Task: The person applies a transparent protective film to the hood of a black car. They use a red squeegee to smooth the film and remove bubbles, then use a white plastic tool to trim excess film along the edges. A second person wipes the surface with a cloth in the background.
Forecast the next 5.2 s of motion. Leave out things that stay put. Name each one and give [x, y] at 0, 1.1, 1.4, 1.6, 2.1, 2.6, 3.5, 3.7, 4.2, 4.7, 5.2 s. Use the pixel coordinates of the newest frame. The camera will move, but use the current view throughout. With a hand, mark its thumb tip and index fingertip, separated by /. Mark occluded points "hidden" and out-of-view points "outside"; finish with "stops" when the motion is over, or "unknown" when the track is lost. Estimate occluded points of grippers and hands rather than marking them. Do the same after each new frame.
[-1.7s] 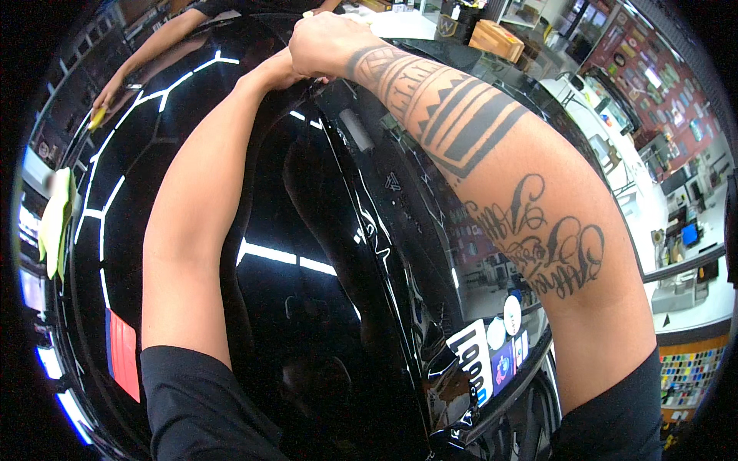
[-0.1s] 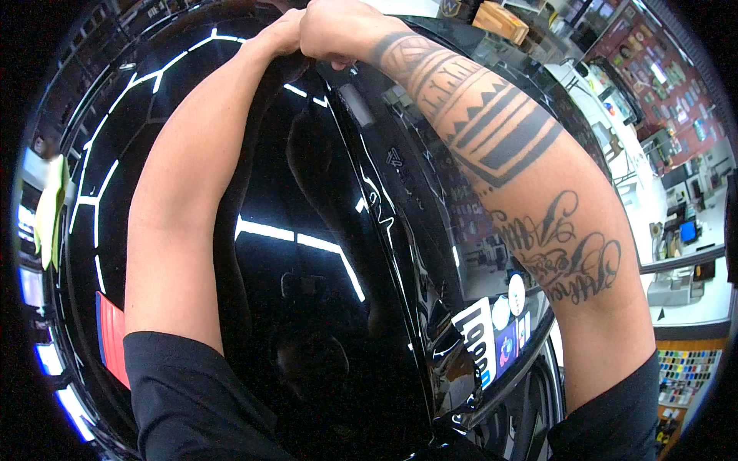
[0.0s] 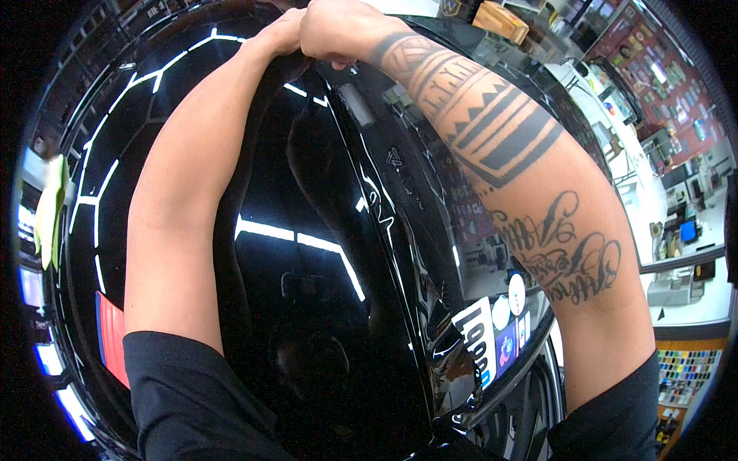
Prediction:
slim silver-white trimming knife: hidden [332, 11] [335, 15] [337, 14] [378, 7] [226, 29] [283, 46] [290, 31] [354, 9] [372, 16] [384, 20]
transparent protective film: [383, 219] [396, 210] [394, 209] [396, 212] [374, 204] [363, 198] [350, 177] [356, 165] [355, 154] [355, 154] [367, 149]
left hand: [317, 38]/[319, 30] [320, 32]/[323, 33] [321, 28]/[323, 32] [323, 27]/[321, 32] [329, 17]/[340, 6] [231, 17]/[246, 21] [276, 64]/[281, 65] [283, 47]/[288, 53] [349, 20]/[345, 24] [308, 69]/[317, 56] [314, 60]/[318, 54]
right hand: [310, 46]/[310, 38] [338, 54]/[341, 47] [347, 62]/[350, 59] [339, 59]/[351, 72] [399, 28]/[400, 49] [325, 31]/[311, 24] [334, 57]/[336, 53] [335, 53]/[331, 48] [349, 31]/[340, 30] [365, 32]/[356, 28] [383, 38]/[375, 37]

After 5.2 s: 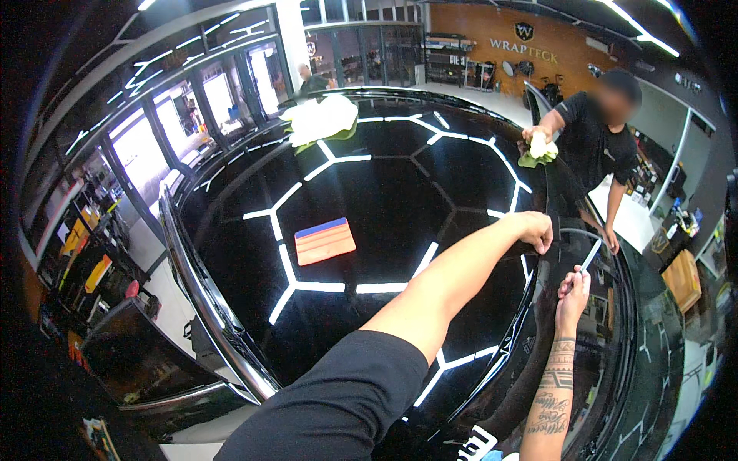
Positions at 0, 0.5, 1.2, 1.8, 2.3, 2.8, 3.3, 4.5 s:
slim silver-white trimming knife: [588, 259] [587, 260] [579, 277] [540, 282] [544, 287] [552, 282] [548, 284] [537, 286]
transparent protective film: [519, 328] [514, 330] [500, 342] [502, 340] [505, 349] [506, 346] [508, 341] [495, 353]
left hand: [538, 254]/[543, 252] [540, 255]/[540, 251] [531, 249]/[533, 246] [535, 251]/[540, 251] [539, 259]/[544, 256] [538, 284]/[541, 278] [547, 257]/[556, 244] [540, 250]/[545, 252]
right hand: [579, 271]/[576, 267] [577, 272]/[575, 266] [571, 286]/[562, 290] [523, 295]/[526, 310] [525, 305]/[528, 311] [539, 302]/[544, 308] [538, 298]/[541, 310] [528, 304]/[530, 315]

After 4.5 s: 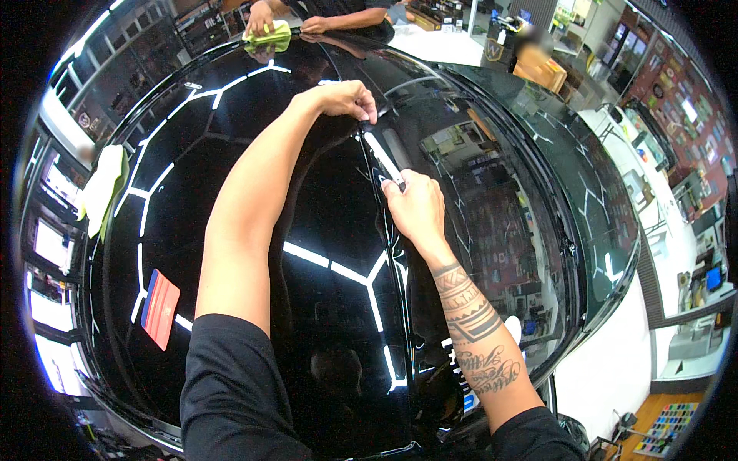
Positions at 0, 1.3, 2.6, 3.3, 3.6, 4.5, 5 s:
slim silver-white trimming knife: [384, 159] [371, 103] [381, 118] [373, 117] [370, 117] [371, 113] [375, 123]
right hand: [388, 183]/[401, 191] [358, 125]/[366, 128] [386, 130]/[384, 133] [369, 143]/[378, 148] [365, 143]/[375, 148] [366, 138]/[377, 144] [369, 146]/[381, 153]

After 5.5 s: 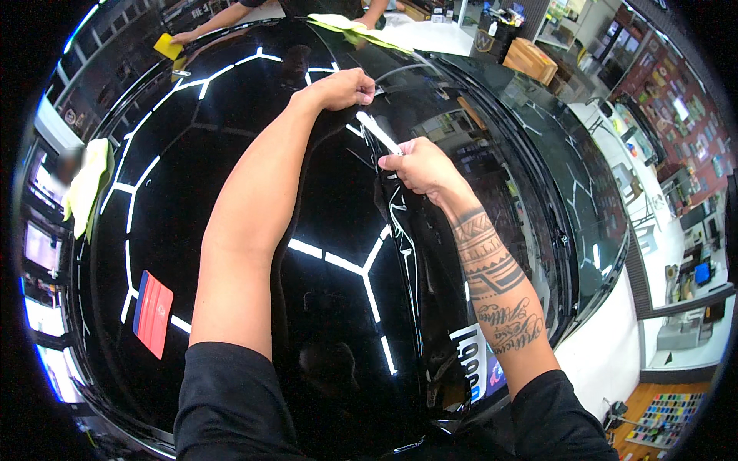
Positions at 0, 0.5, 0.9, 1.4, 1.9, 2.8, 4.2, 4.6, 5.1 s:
slim silver-white trimming knife: [381, 136] [396, 166] [398, 195] [389, 193] [385, 193] [524, 185] [517, 177] stops
red squeegee with blue edge: [152, 313] [152, 313] [152, 313] [160, 314] [284, 222] [434, 172] [407, 145] [333, 240] [500, 381]
transparent protective film: [404, 236] [408, 262] [412, 276] stops
left hand: [368, 104]/[364, 101] [367, 103]/[364, 100] [349, 86]/[362, 66] [182, 331]/[158, 270] [263, 253]/[271, 205] [408, 213]/[398, 203] [388, 191]/[378, 191] [346, 276]/[334, 264] [459, 405]/[454, 394]
right hand: [377, 160]/[391, 167] [392, 194]/[402, 207] [397, 222]/[406, 230] [396, 221]/[408, 226] [392, 219]/[404, 220] [516, 183]/[514, 189] [511, 181]/[503, 191] stops

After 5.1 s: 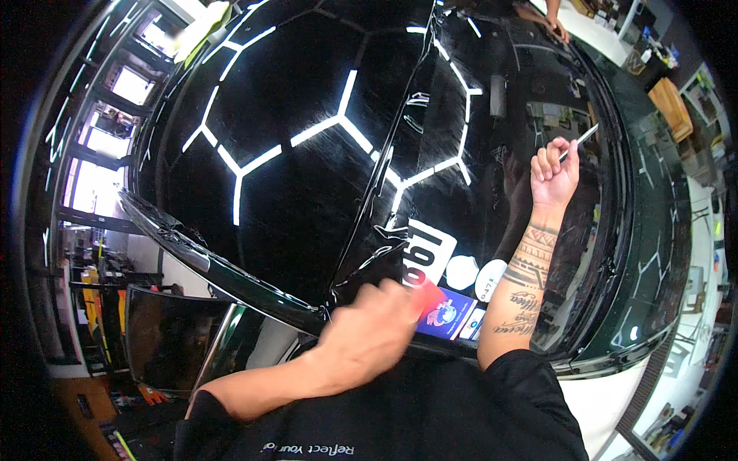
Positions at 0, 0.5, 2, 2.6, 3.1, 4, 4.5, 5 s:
slim silver-white trimming knife: [579, 142] [570, 126] [446, 34] [445, 33] [448, 32] [446, 41] [443, 48] [438, 64]
red squeegee with blue edge: [424, 302] [229, 112] stops
transparent protective film: [390, 179] [390, 179] [424, 136] [424, 133] [425, 136] [420, 138] [419, 143] [418, 156]
left hand: [381, 309]/[384, 293] [245, 123]/[259, 77] [440, 5]/[456, 8] outside/[438, 3] [444, 12]/[458, 20] [457, 11]/[460, 6] stops
right hand: [577, 143]/[559, 142] [555, 141]/[553, 123] [448, 45]/[446, 58] [448, 45]/[444, 59] [448, 44]/[449, 52] [446, 49]/[444, 60] [442, 59]/[439, 72] [434, 76]/[435, 90]

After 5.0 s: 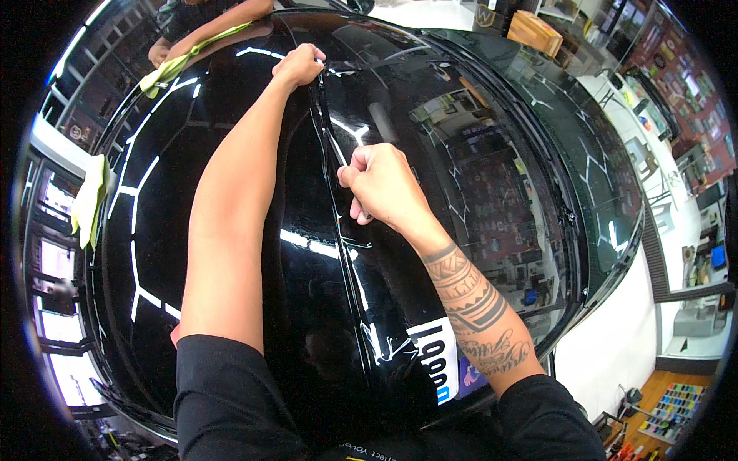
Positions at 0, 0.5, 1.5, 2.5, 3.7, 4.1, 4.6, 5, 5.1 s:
slim silver-white trimming knife: [340, 158] [350, 186] [364, 248] [382, 327] [393, 390] [395, 386] [392, 390] [395, 411] [396, 422]
transparent protective film: [355, 242] [358, 251] [360, 252] [362, 256] [369, 281] [399, 347] [400, 355] [406, 369] [406, 373]
left hand: [318, 66]/[320, 59] [322, 65]/[323, 49] [323, 53]/[317, 38] [313, 36]/[328, 33] [361, 51]/[383, 47] [394, 335]/[408, 325] [412, 330]/[411, 319] [414, 321]/[419, 319] [416, 320]/[421, 317]
right hand: [341, 173]/[350, 188] [353, 198]/[362, 217] [365, 266]/[381, 287] [380, 353]/[395, 363] [395, 413]/[401, 419] [397, 412]/[412, 419] [393, 414]/[402, 424] [394, 436]/[410, 444] [395, 444]/[412, 452]

